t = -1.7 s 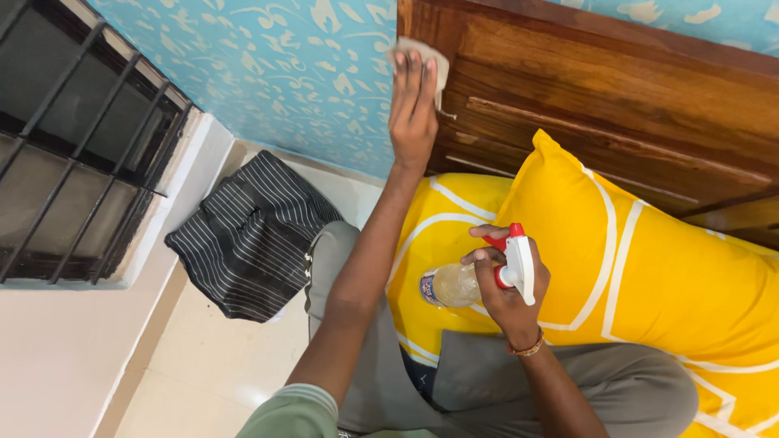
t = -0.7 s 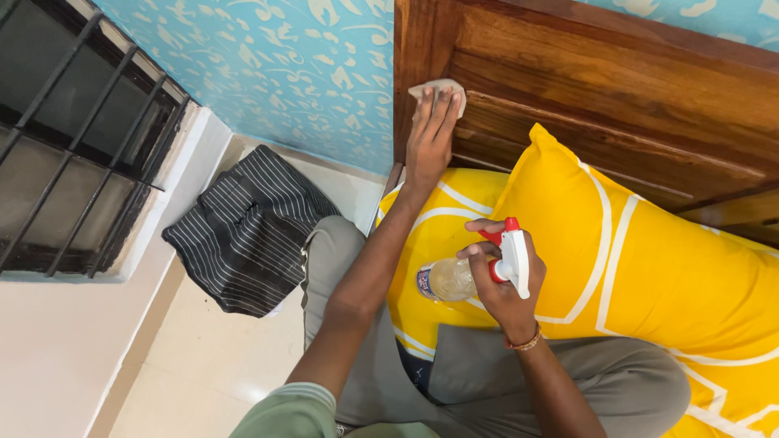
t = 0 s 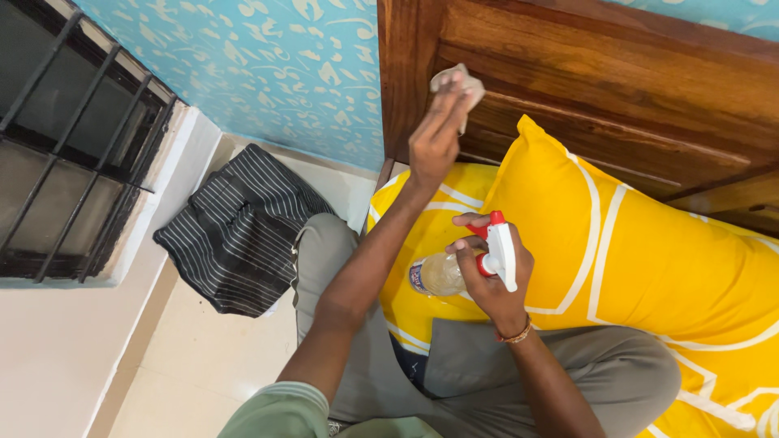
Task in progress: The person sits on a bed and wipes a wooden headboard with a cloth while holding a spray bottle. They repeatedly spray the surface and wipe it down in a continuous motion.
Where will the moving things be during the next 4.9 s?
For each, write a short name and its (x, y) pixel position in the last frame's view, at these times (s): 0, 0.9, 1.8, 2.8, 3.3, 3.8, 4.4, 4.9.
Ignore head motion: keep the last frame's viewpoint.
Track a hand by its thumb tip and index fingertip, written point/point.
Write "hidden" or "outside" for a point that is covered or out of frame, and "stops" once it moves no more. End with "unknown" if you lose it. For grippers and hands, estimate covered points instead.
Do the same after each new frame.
beige cloth: (460, 86) (530, 120) (459, 87) (452, 74) (407, 30) (399, 61) (400, 76) (398, 18)
left hand: (449, 112)/(469, 90) (514, 153)/(524, 135) (442, 103)/(461, 88) (433, 100)/(455, 81) (426, 70)/(425, 38) (407, 98)/(413, 64) (404, 101)/(407, 75) (399, 58)/(403, 15)

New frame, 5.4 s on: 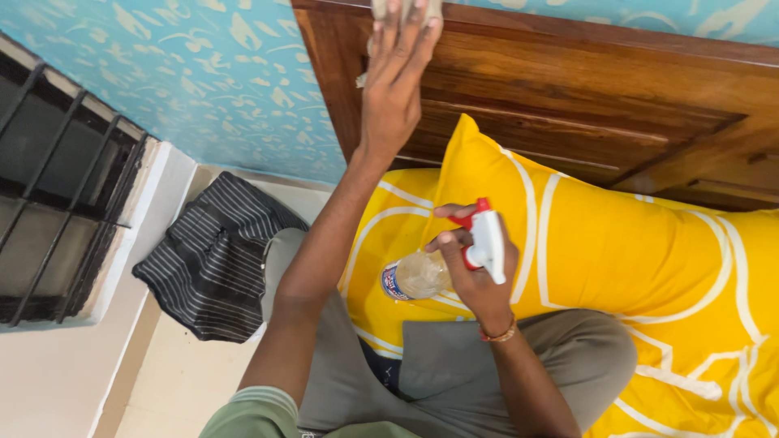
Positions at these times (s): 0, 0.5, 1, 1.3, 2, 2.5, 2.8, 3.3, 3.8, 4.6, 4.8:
beige cloth: (408, 12) (516, 87) (496, 129) (498, 98) (617, 60) (534, 65) (589, 67) (674, 79) (521, 33) (677, 51) (678, 52)
clear spray bottle with red and white trigger: (441, 265) (535, 283) (552, 291) (583, 299) (593, 304) (586, 299) (582, 300) (579, 296) (578, 299) (568, 297) (605, 298)
left hand: (406, 60)/(431, 25) (493, 120)/(513, 79) (478, 155)/(488, 109) (475, 121)/(482, 79) (597, 111)/(647, 95) (503, 97)/(547, 80) (556, 103)/(599, 84) (626, 110)/(675, 97) (502, 70)/(547, 49) (636, 87)/(707, 67) (651, 81)/(732, 61)
right hand: (444, 235)/(458, 214) (575, 217)/(571, 209) (591, 225)/(588, 219) (620, 241)/(629, 228) (617, 242)/(632, 220) (605, 236)/(618, 213) (600, 235)/(622, 202) (591, 235)/(609, 202) (592, 236)/(614, 200) (578, 231)/(589, 215) (640, 226)/(673, 196)

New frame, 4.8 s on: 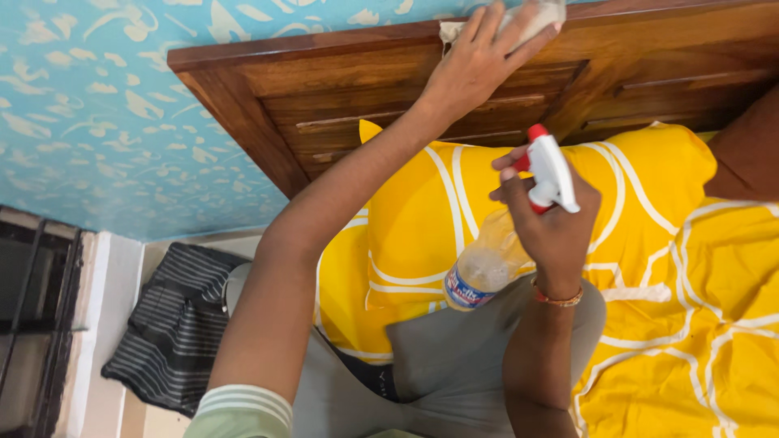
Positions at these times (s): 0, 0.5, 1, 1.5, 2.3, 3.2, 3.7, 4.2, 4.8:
beige cloth: (511, 23) (521, 7) (522, 5) (514, 36) (531, 1) outside (540, 2) (540, 2) (528, 169)
clear spray bottle with red and white trigger: (504, 238) (577, 227) (676, 179) (736, 140) outside (768, 187) (773, 198) outside outside
left hand: (503, 51)/(549, 19) (508, 30)/outside (512, 32)/outside (517, 62)/(534, 10) (538, 19)/outside (545, 19)/outside (545, 18)/outside (545, 14)/outside (535, 181)/(509, 161)
right hand: (508, 171)/(524, 139) (615, 140)/(626, 128) (715, 80)/(730, 46) (728, 85)/(737, 45) outside (745, 98)/(742, 90) outside/(778, 87) outside (772, 154)/(760, 149)

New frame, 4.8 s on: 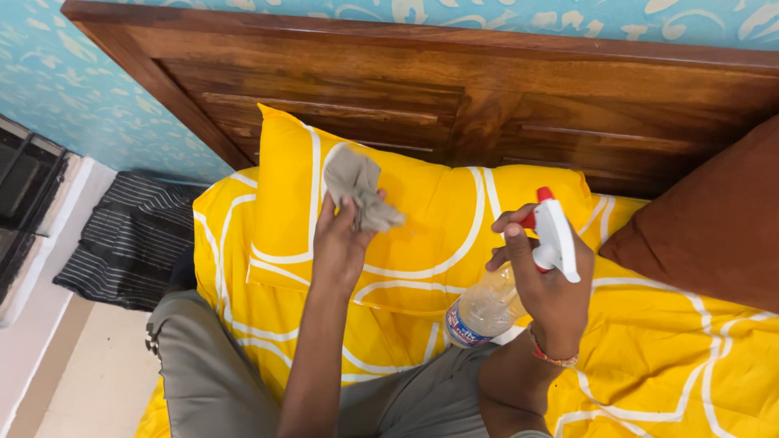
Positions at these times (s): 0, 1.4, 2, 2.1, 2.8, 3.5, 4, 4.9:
beige cloth: (357, 189) (377, 239) (429, 23) (459, 25) (439, 41) (520, 50) (405, 48) (517, 52)
clear spray bottle with red and white trigger: (504, 290) (489, 293) (491, 288) (492, 289) (546, 301) (497, 291) (499, 290) (508, 291)
left hand: (352, 201)/(347, 177) (355, 258)/(361, 229) (450, 50)/(457, 15) (473, 52)/(480, 19) (427, 57)/(431, 24) (487, 80)/(508, 53) (380, 77)/(407, 58) (473, 85)/(506, 62)
right hand: (512, 226)/(514, 219) (496, 226)/(502, 223) (490, 227)/(494, 224) (491, 228)/(495, 224) (575, 250)/(590, 235) (488, 231)/(496, 223) (485, 229)/(494, 222) (494, 231)/(502, 224)

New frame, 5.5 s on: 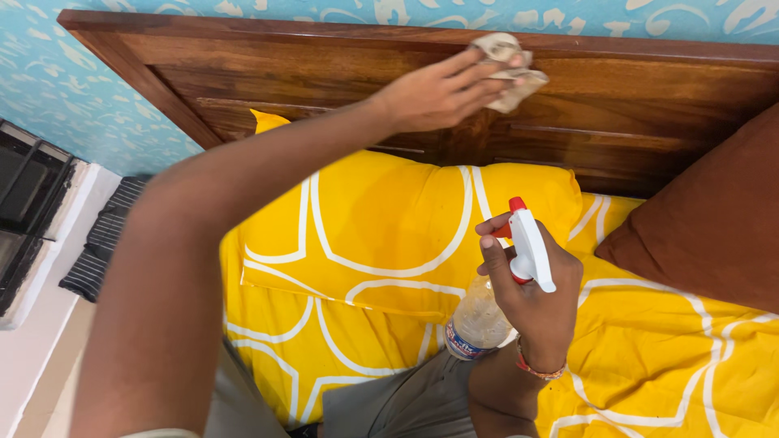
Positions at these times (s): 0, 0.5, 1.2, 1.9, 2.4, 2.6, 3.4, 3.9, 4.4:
beige cloth: (509, 71) (632, 49) (397, 33) (603, 39) (472, 42) (428, 40) (603, 46) (575, 49) (414, 44)
clear spray bottle with red and white trigger: (492, 298) (488, 295) (474, 301) (486, 298) (479, 302) (474, 302) (476, 297) (472, 297) (470, 300)
left hand: (470, 105)/(501, 84) (592, 84)/(637, 50) (380, 43)/(388, 25) (586, 61)/(602, 34) (450, 55)/(460, 33) (407, 49)/(419, 27) (578, 62)/(595, 35) (539, 54)/(561, 41) (387, 71)/(410, 48)
right hand: (486, 235)/(493, 225) (473, 239)/(480, 230) (457, 246)/(463, 234) (478, 234)/(486, 228) (462, 241)/(469, 234) (459, 241)/(466, 227) (457, 239)/(462, 232) (452, 240)/(458, 231) (446, 244)/(451, 235)

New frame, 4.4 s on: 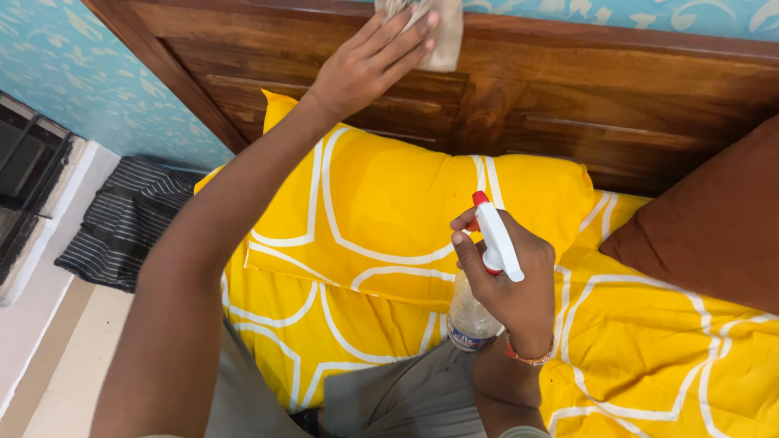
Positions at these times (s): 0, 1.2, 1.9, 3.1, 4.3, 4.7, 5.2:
beige cloth: (428, 32) (662, 57) (487, 118) (515, 89) (333, 37) (376, 38) (410, 38)
clear spray bottle with red and white trigger: (480, 290) (486, 286) (476, 287) (464, 288) (455, 290) stops
left hand: (400, 58)/(424, 35) (609, 83)/(666, 58) (450, 136)/(480, 124) (478, 111)/(502, 85) (316, 41)/(322, 33) (369, 40)/(369, 22) (398, 45)/(404, 20)
right hand: (456, 233)/(462, 225) (464, 232)/(470, 224) (450, 239)/(456, 229) (438, 242)/(445, 231) (426, 246)/(431, 232) stops

